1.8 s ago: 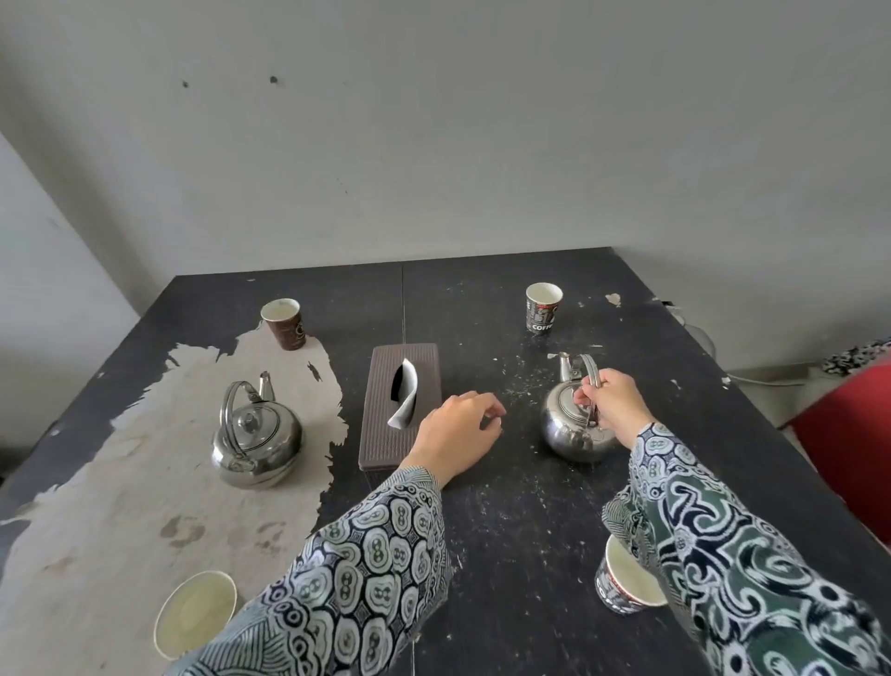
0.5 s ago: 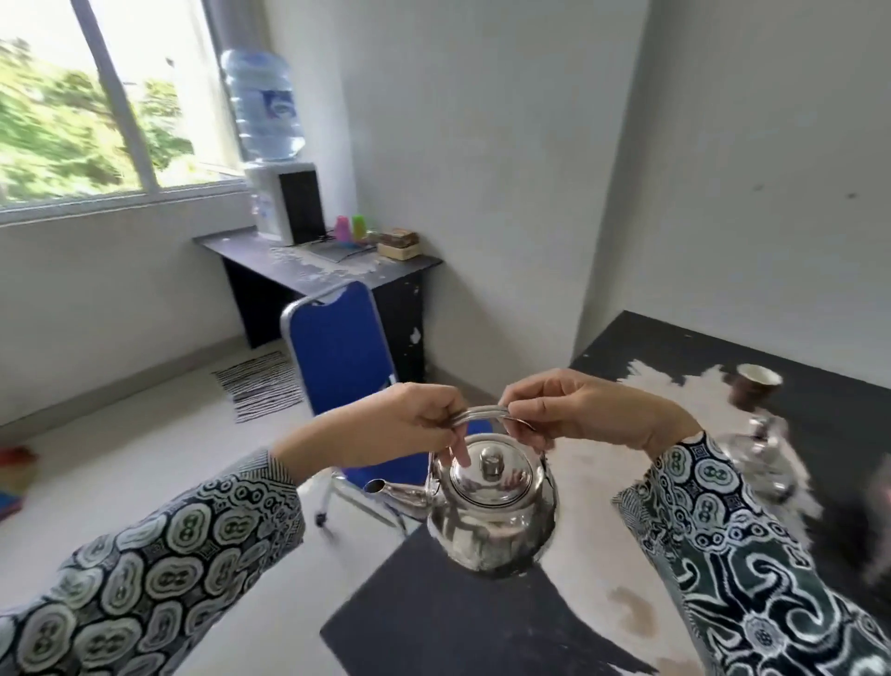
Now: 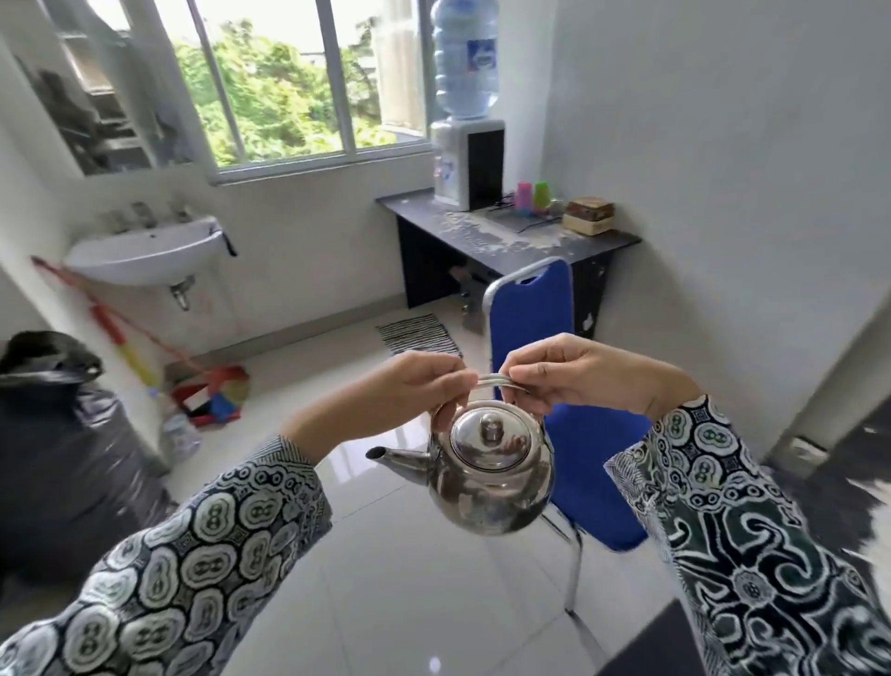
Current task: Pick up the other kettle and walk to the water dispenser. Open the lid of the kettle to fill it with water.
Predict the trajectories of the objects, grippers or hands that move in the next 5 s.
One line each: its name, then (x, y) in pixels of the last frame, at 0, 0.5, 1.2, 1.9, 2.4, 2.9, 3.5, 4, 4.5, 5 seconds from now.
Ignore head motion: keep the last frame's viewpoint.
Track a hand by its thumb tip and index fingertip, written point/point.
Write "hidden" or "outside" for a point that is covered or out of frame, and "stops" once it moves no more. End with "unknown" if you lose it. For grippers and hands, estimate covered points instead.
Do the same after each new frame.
stainless steel kettle: (490, 473) (374, 309) (363, 213) (389, 196) (406, 192) (421, 185) (422, 180) (425, 189) stops
round steel kettle lid: (491, 436) (383, 304) (372, 218) (395, 201) (412, 197) (427, 192) stops
left hand: (484, 374)/(465, 405) (375, 249)/(358, 276) (365, 185)/(359, 200) (394, 179)/(389, 189) (413, 179)/(407, 184) (427, 175)/(426, 181) (417, 176)/(417, 184) (415, 194)/(414, 192) (423, 188)/(436, 190) (425, 189)/(435, 190)
right hand: (505, 377)/(509, 406) (382, 254)/(387, 270) (367, 185)/(375, 198) (393, 184)/(392, 186) (412, 185)/(410, 186) (426, 178)/(426, 179) (419, 184)/(420, 184) (417, 194)/(418, 193) (424, 189)/(435, 191) (428, 185)/(432, 192)

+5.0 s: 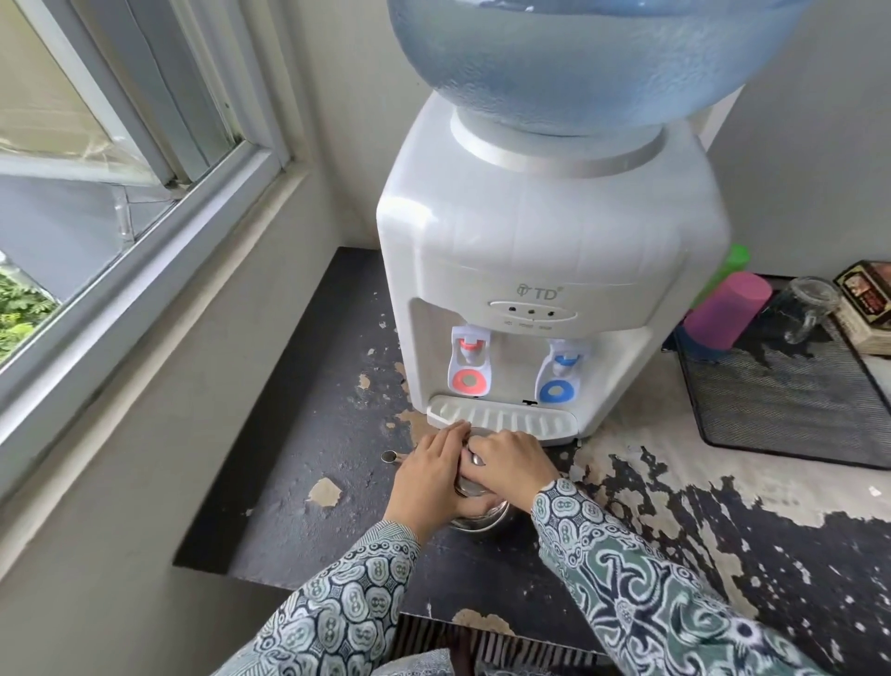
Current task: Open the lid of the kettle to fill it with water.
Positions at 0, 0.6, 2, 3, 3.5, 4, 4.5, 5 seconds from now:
stainless steel kettle: (476, 485) (478, 481) (465, 457) (456, 422) stops
round steel kettle lid: (475, 466) (549, 451) hidden hidden (566, 486) stops
left hand: (506, 496)/(468, 425) (506, 498)/(470, 418) (455, 479)/(418, 414) (454, 426)/(422, 380) (453, 424)/(424, 383) (449, 424)/(417, 399) stops
right hand: (461, 443)/(471, 448) (551, 441)/(568, 458) (503, 444)/(513, 415) (462, 394)/(476, 404) (456, 424)/(482, 395) (457, 436)/(484, 380) stops

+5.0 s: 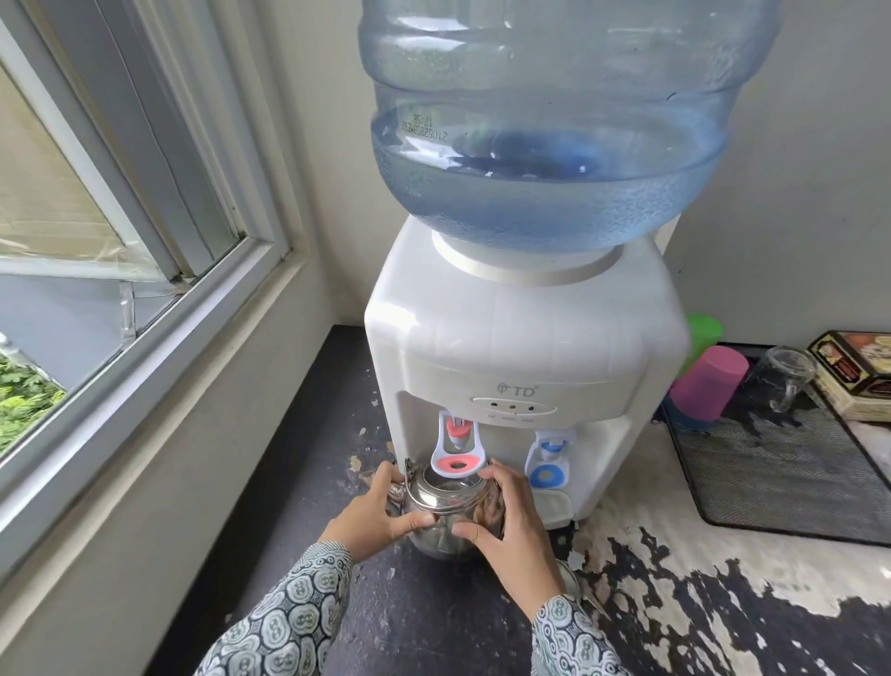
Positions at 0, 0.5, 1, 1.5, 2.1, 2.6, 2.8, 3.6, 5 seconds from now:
stainless steel kettle: (447, 509) (446, 511) (450, 512) (447, 513) (455, 513) (455, 512) (452, 516) (454, 525) (474, 589)
round steel kettle lid: (567, 583) (567, 583) (567, 583) (567, 583) (567, 583) (567, 583) (567, 583) hidden (565, 554)
red and white dispenser tap lever: (458, 460) (458, 460) (458, 460) (458, 461) (456, 464) (456, 471) (455, 481) (458, 465) (458, 465)
left hand: (440, 520)/(402, 490) (443, 523)/(400, 492) (442, 526)/(397, 491) (444, 526)/(399, 491) (444, 526)/(399, 492) (444, 527)/(399, 492) (444, 529)/(399, 492) (455, 575)/(401, 497) (470, 655)/(428, 569)
right hand: (453, 528)/(476, 473) (454, 528)/(477, 472) (470, 479)/(480, 485) (449, 471)/(464, 484) (473, 448)/(480, 483) (471, 460)/(478, 477) (467, 482)/(477, 496) (475, 511)/(483, 467) (561, 546)/(560, 532)

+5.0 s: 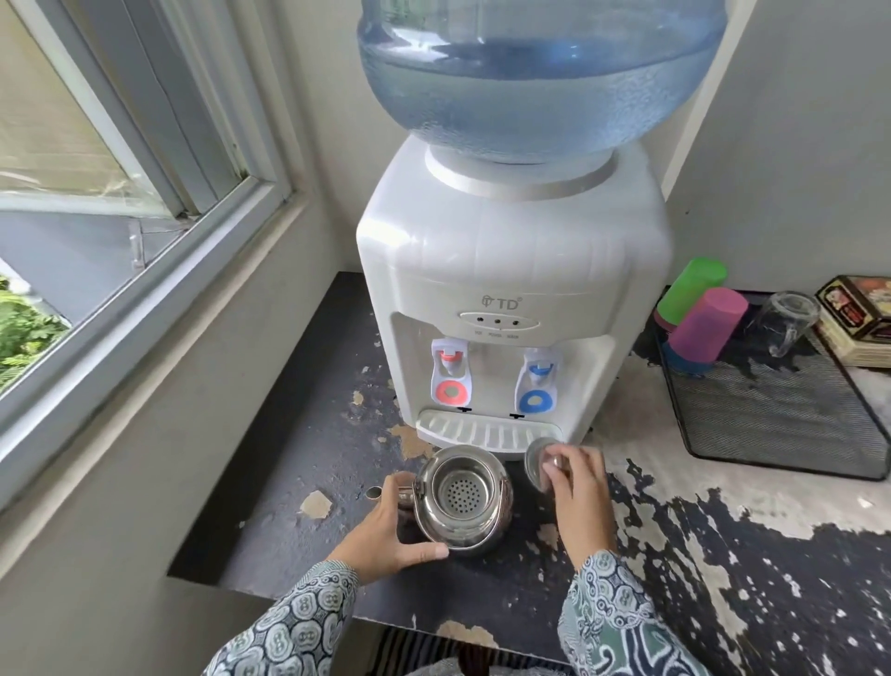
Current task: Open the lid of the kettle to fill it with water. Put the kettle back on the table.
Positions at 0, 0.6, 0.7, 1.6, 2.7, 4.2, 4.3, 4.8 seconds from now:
stainless steel kettle: (462, 499) (451, 505) (452, 505) (456, 501) (457, 503) outside outside hidden
round steel kettle lid: (546, 464) (458, 488) (458, 490) (461, 481) (461, 489) outside outside hidden
left hand: (455, 550)/(421, 484) (427, 484)/(424, 482) (434, 483)/(425, 483) (452, 495)/(424, 488) (407, 475)/(400, 466) outside outside unknown
right hand: (546, 466)/(546, 454) (454, 500)/(450, 479) (451, 502)/(448, 481) (442, 513)/(448, 463) (471, 468)/(475, 468) outside outside unknown

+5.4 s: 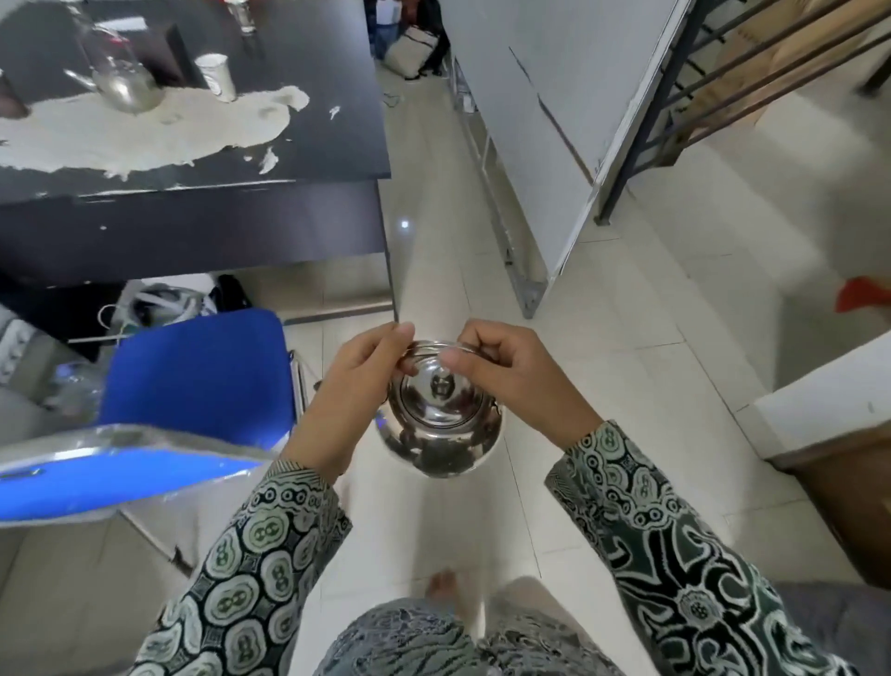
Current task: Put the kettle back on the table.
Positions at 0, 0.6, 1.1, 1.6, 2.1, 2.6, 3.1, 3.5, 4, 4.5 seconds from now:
stainless steel kettle: (440, 415) (455, 97) outside outside outside outside outside outside outside outside
round steel kettle lid: (441, 387) (453, 80) outside outside outside outside outside outside outside outside
left hand: (411, 320)/(417, 364) (429, 22)/(424, 45) outside outside outside outside outside outside outside (208, 22)/(186, 5)
right hand: (439, 356)/(467, 381) (446, 35)/(470, 53) outside outside outside outside outside outside outside outside

